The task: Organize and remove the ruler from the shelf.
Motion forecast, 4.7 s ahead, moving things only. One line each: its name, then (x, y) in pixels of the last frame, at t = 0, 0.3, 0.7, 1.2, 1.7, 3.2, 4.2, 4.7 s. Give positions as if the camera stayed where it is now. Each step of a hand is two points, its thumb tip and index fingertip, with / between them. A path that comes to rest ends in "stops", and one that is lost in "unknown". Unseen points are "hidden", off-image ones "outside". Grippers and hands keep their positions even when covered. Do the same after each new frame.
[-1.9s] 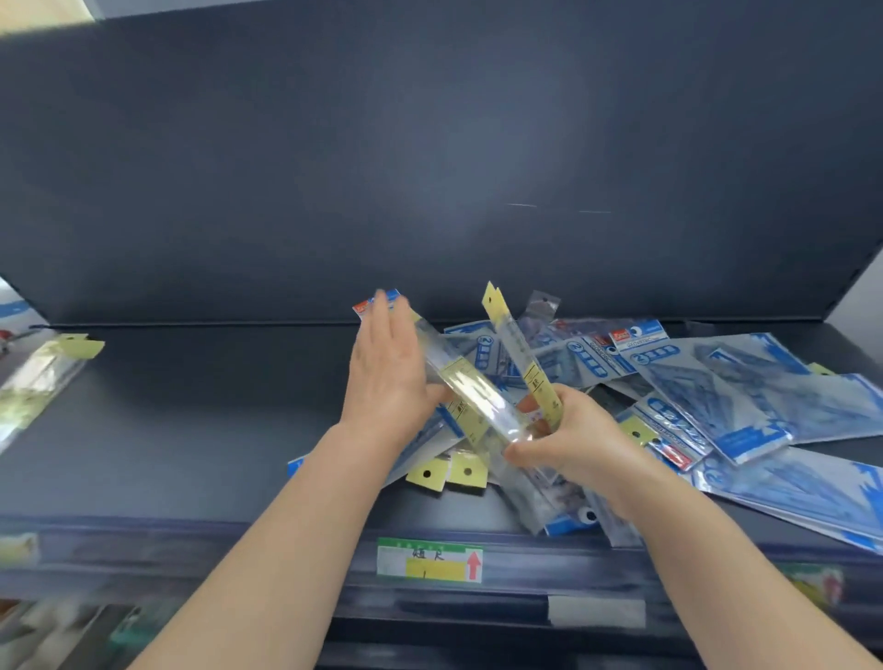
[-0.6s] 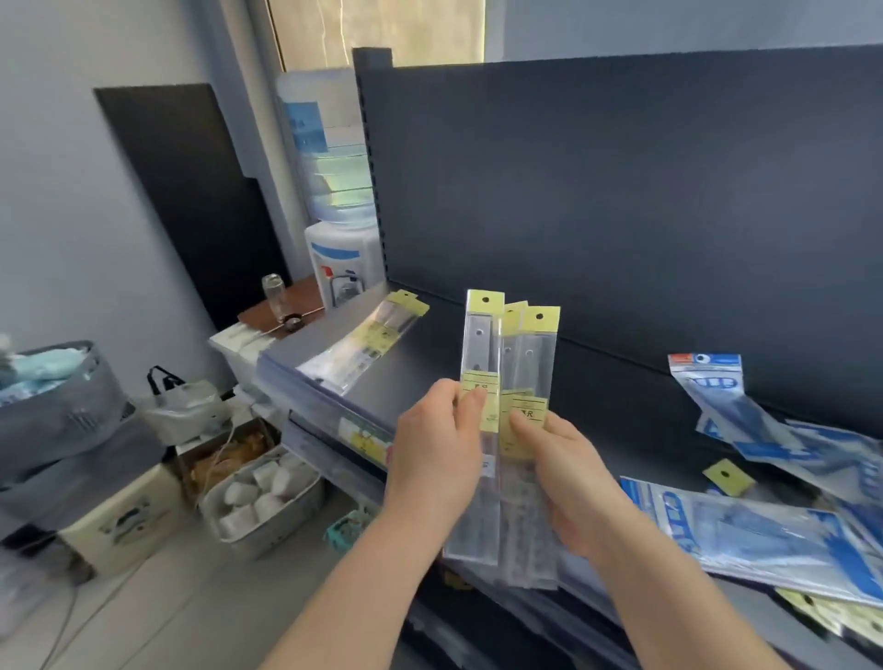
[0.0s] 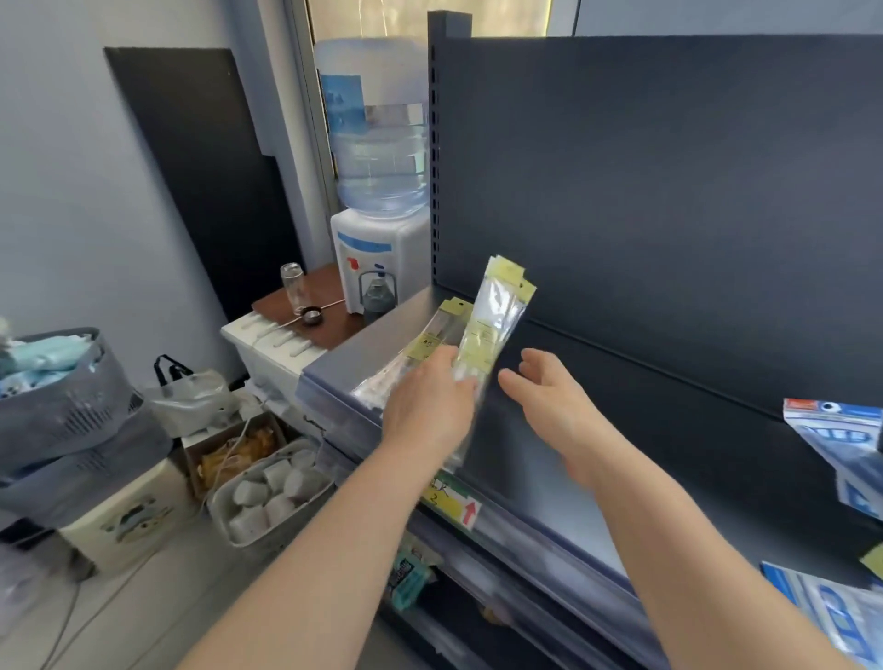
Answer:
bunch of yellow-tagged rulers: (479, 352) (459, 368) (447, 355) (464, 345) stops
left hand: (471, 367)/(462, 349) (472, 383)/(447, 346) (486, 373)/(471, 347) (759, 491)/(761, 468) outside outside outside outside
right hand: (499, 368)/(513, 349) (484, 396)/(486, 372) (494, 386)/(493, 362) (829, 551)/(827, 533) outside outside outside outside

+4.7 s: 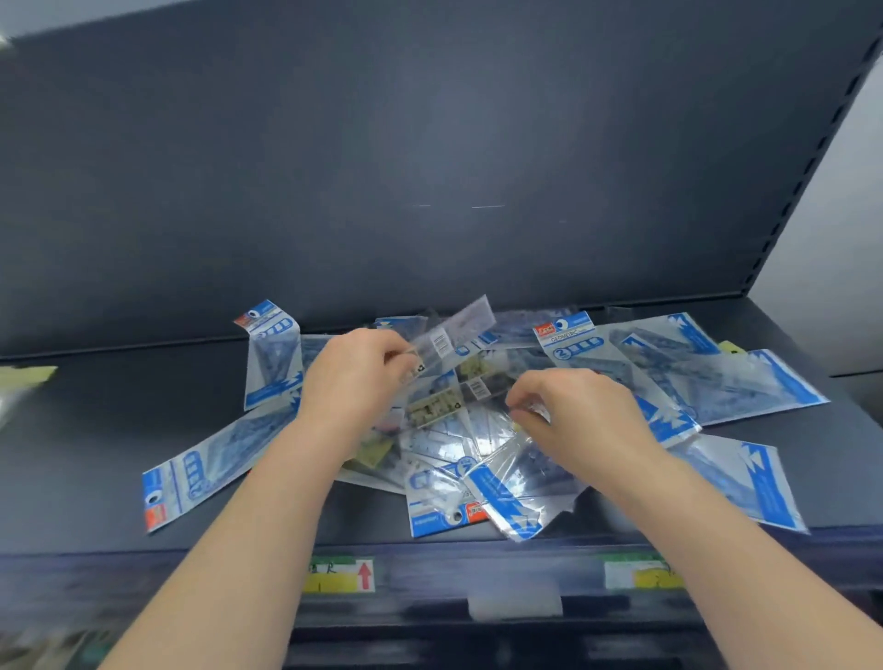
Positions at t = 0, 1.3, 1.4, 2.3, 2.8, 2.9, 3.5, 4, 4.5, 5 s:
clear ruler in yellow-tagged sleeve: (462, 397) (527, 353) (538, 366) (491, 388) (447, 387) (442, 388) (432, 377) (462, 409) (528, 405) (645, 381)
clear ruler in yellow-tagged sleeve: hidden hidden (424, 395) (401, 345) (406, 385) (401, 392) (414, 383) (460, 409) (528, 405) (645, 381)
clear ruler in yellow-tagged sleeve: hidden hidden hidden (398, 457) (398, 457) (398, 457) (398, 457) (405, 474) (436, 473) (532, 386)
left hand: (411, 352)/(416, 359) (403, 408)/(411, 400) (388, 402)/(406, 389) (369, 369)/(374, 362) (378, 355)/(366, 335) (386, 370)/(373, 352) (328, 334)/(327, 347) (368, 467)/(384, 449) (403, 461)/(411, 449) (485, 354)/(467, 377)
right hand: (509, 399)/(505, 392) (519, 356)/(518, 349) (530, 370)/(521, 351) (479, 401)/(465, 374) (412, 410)/(415, 374) (407, 411)/(413, 375) (412, 400)/(397, 385) (438, 416)/(431, 387) (481, 417)/(488, 389) (588, 406)/(581, 372)

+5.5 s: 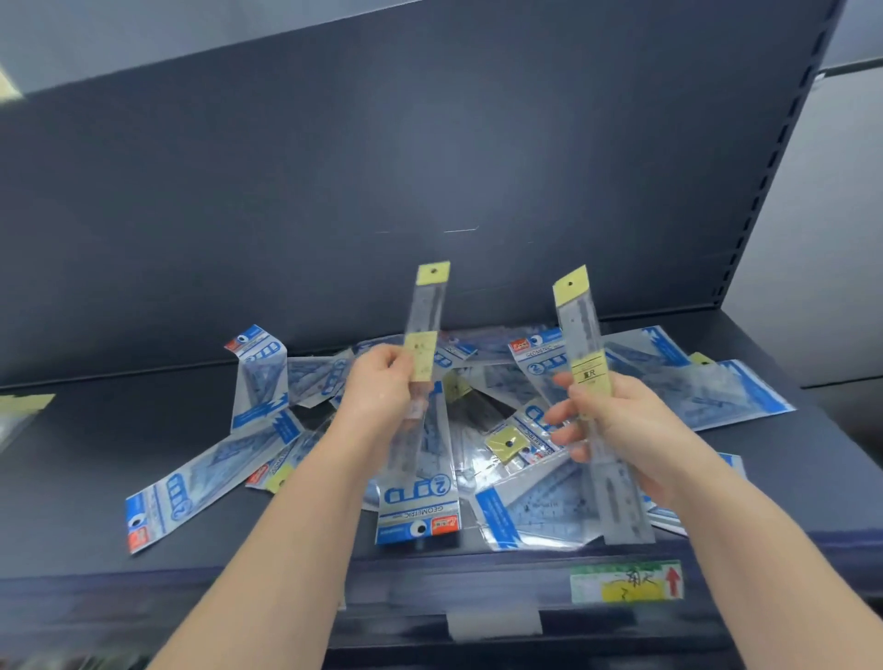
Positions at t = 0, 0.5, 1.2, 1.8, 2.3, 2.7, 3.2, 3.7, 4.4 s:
clear ruler in yellow-tagged sleeve: (597, 398) (490, 369) (549, 356) (518, 365) (750, 392) (746, 434) (711, 391) (692, 408) (292, 434)
clear ruler in yellow-tagged sleeve: (597, 398) (486, 368) (541, 355) (509, 363) (745, 390) (749, 433) (717, 392) (698, 409) (274, 441)
clear ruler in yellow-tagged sleeve: (418, 370) (389, 373) (413, 352) (413, 382) (553, 395) (572, 412) (567, 341) (582, 385) (120, 487)
left hand: (406, 350)/(419, 358) (407, 364)/(392, 368) (432, 354)/(419, 350) (428, 389)/(411, 380) (541, 411)/(556, 376) (545, 418)/(555, 390) (571, 365)/(542, 368) (577, 409)/(552, 390) (133, 473)/(148, 473)
right hand: (570, 389)/(552, 384) (470, 434)/(497, 395) (502, 396)/(527, 380) (461, 402)/(497, 389) (677, 412)/(704, 393) (716, 417)/(693, 403) (694, 387)/(684, 369) (683, 407)/(674, 387) (258, 450)/(262, 420)

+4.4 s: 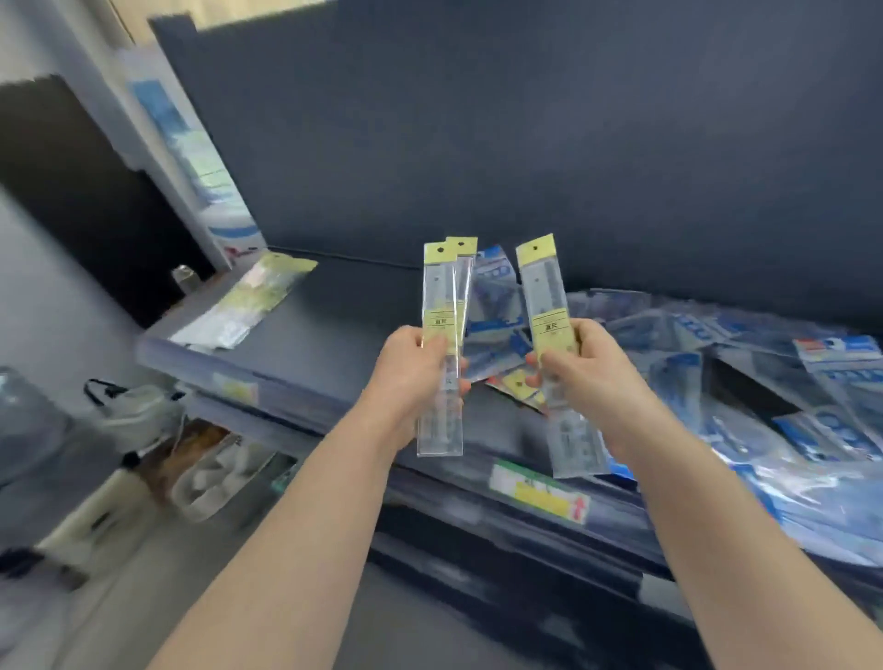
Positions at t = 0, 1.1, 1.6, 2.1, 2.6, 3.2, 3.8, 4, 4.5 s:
clear ruler in yellow-tagged sleeve: (557, 352) (300, 301) (276, 307) (277, 297) (277, 297) (277, 297) (277, 297) (277, 297) hidden
clear ruler in yellow-tagged sleeve: (557, 352) (287, 295) hidden hidden hidden hidden hidden hidden hidden
clear ruler in yellow-tagged sleeve: (440, 345) (248, 297) (222, 296) (225, 287) hidden hidden hidden hidden hidden
pair of yellow-tagged rulers: hidden hidden hidden hidden (544, 394) (520, 369) (460, 334) (492, 253) (511, 313)
left hand: (440, 338)/(455, 342) (251, 296)/(235, 283) (257, 276)/(265, 271) (372, 321)/(389, 312) (553, 381)/(538, 360) (499, 384)/(514, 350) (433, 319)/(435, 313) (431, 236)/(409, 177) (521, 310)/(532, 324)
right hand: (545, 355)/(547, 330) (277, 288)/(297, 268) (273, 291)/(286, 285) (407, 338)/(429, 334) (610, 413)/(610, 387) (640, 401)/(638, 389) (489, 336)/(491, 326) (507, 277)/(506, 281) (570, 354)/(561, 319)

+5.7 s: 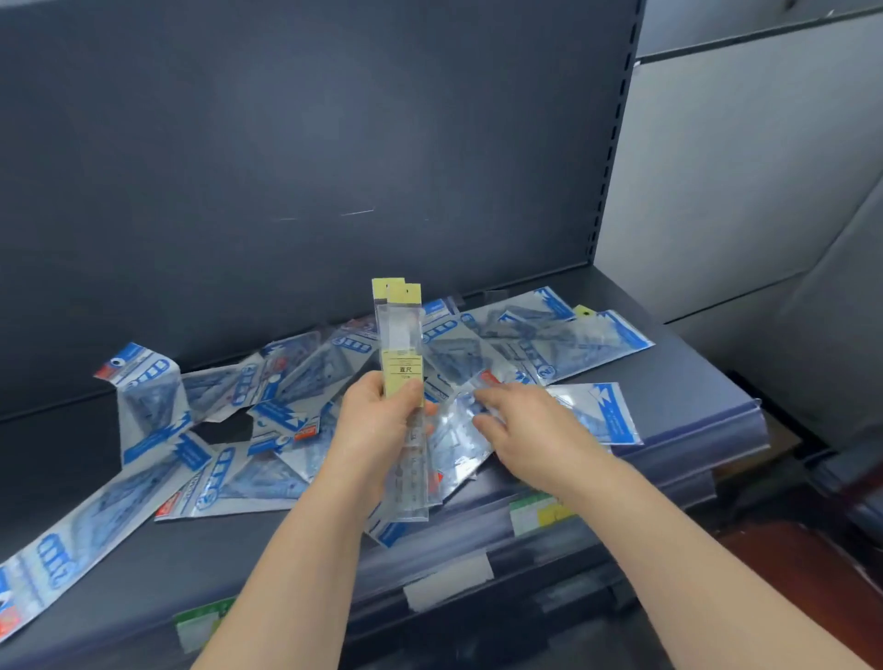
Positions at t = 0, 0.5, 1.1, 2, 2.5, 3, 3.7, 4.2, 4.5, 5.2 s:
pair of yellow-tagged rulers: (403, 394) (450, 363) (532, 325) (566, 299) (464, 352) (326, 397) (282, 429) (438, 330) (419, 349) (114, 360)
clear ruler with yellow tag and barcode: (579, 315) (579, 315) (620, 324) (644, 284) (501, 336) (343, 384) (291, 421) (433, 330) (415, 347) (96, 361)
left hand: (417, 381)/(420, 382) (464, 359)/(470, 359) (544, 311)/(545, 308) (577, 282)/(581, 281) (491, 340)/(494, 325) (350, 385)/(344, 371) (271, 409)/(303, 398) (303, 441)/(292, 409) (330, 384)/(301, 354) (80, 454)/(123, 436)
right hand: (480, 409)/(478, 394) (518, 353)/(508, 345) (624, 310)/(656, 282) (663, 237)/(647, 232) (473, 323)/(457, 325) (344, 365)/(305, 372) (296, 403)/(263, 387) (423, 318)/(408, 298) (412, 360)/(397, 352) (79, 388)/(38, 373)

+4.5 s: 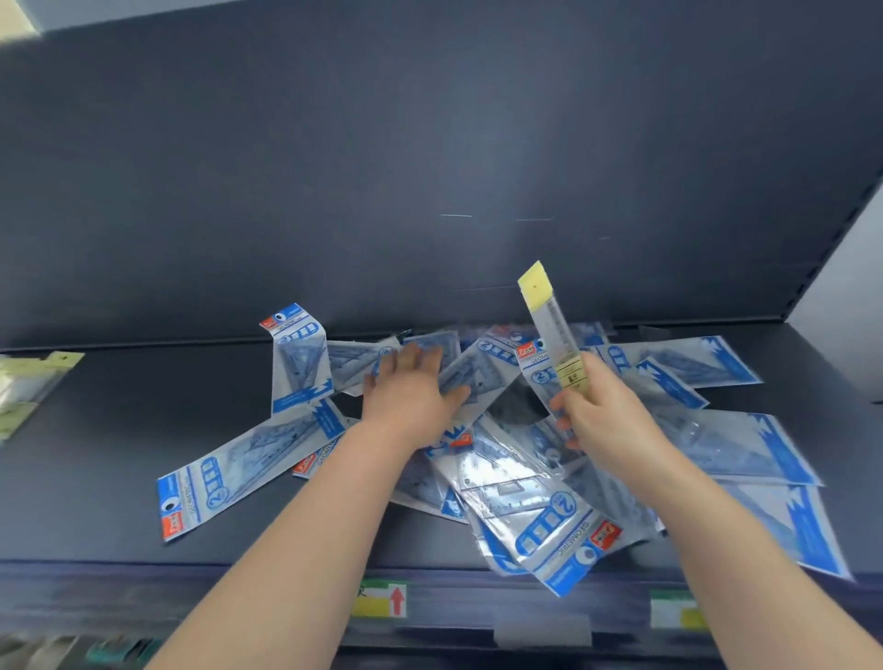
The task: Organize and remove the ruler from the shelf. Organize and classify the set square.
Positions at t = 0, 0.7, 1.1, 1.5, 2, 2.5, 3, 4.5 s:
pair of yellow-tagged rulers: (574, 380) (306, 326) (220, 349) (26, 402) outside stops
clear ruler with yellow tag and barcode: (575, 380) (298, 326) (208, 350) (16, 403) outside outside stops
set square in bent blue packet: (299, 359) (299, 359) (299, 359) (299, 359) (299, 359) (299, 359) (299, 359) (351, 357)
left hand: (465, 388)/(439, 349) (250, 398)/(282, 389) (157, 403)/(180, 408) outside (3, 450)/(15, 428) (297, 431)/(320, 401) (352, 430)/(377, 418) (373, 379)/(339, 360)
right hand: (566, 391)/(550, 378) (273, 348)/(247, 327) (178, 386)/(160, 371) (11, 445)/(47, 402) (50, 464)/(68, 439) (355, 444)/(363, 437) (436, 461)/(429, 439) (427, 458)/(434, 447)

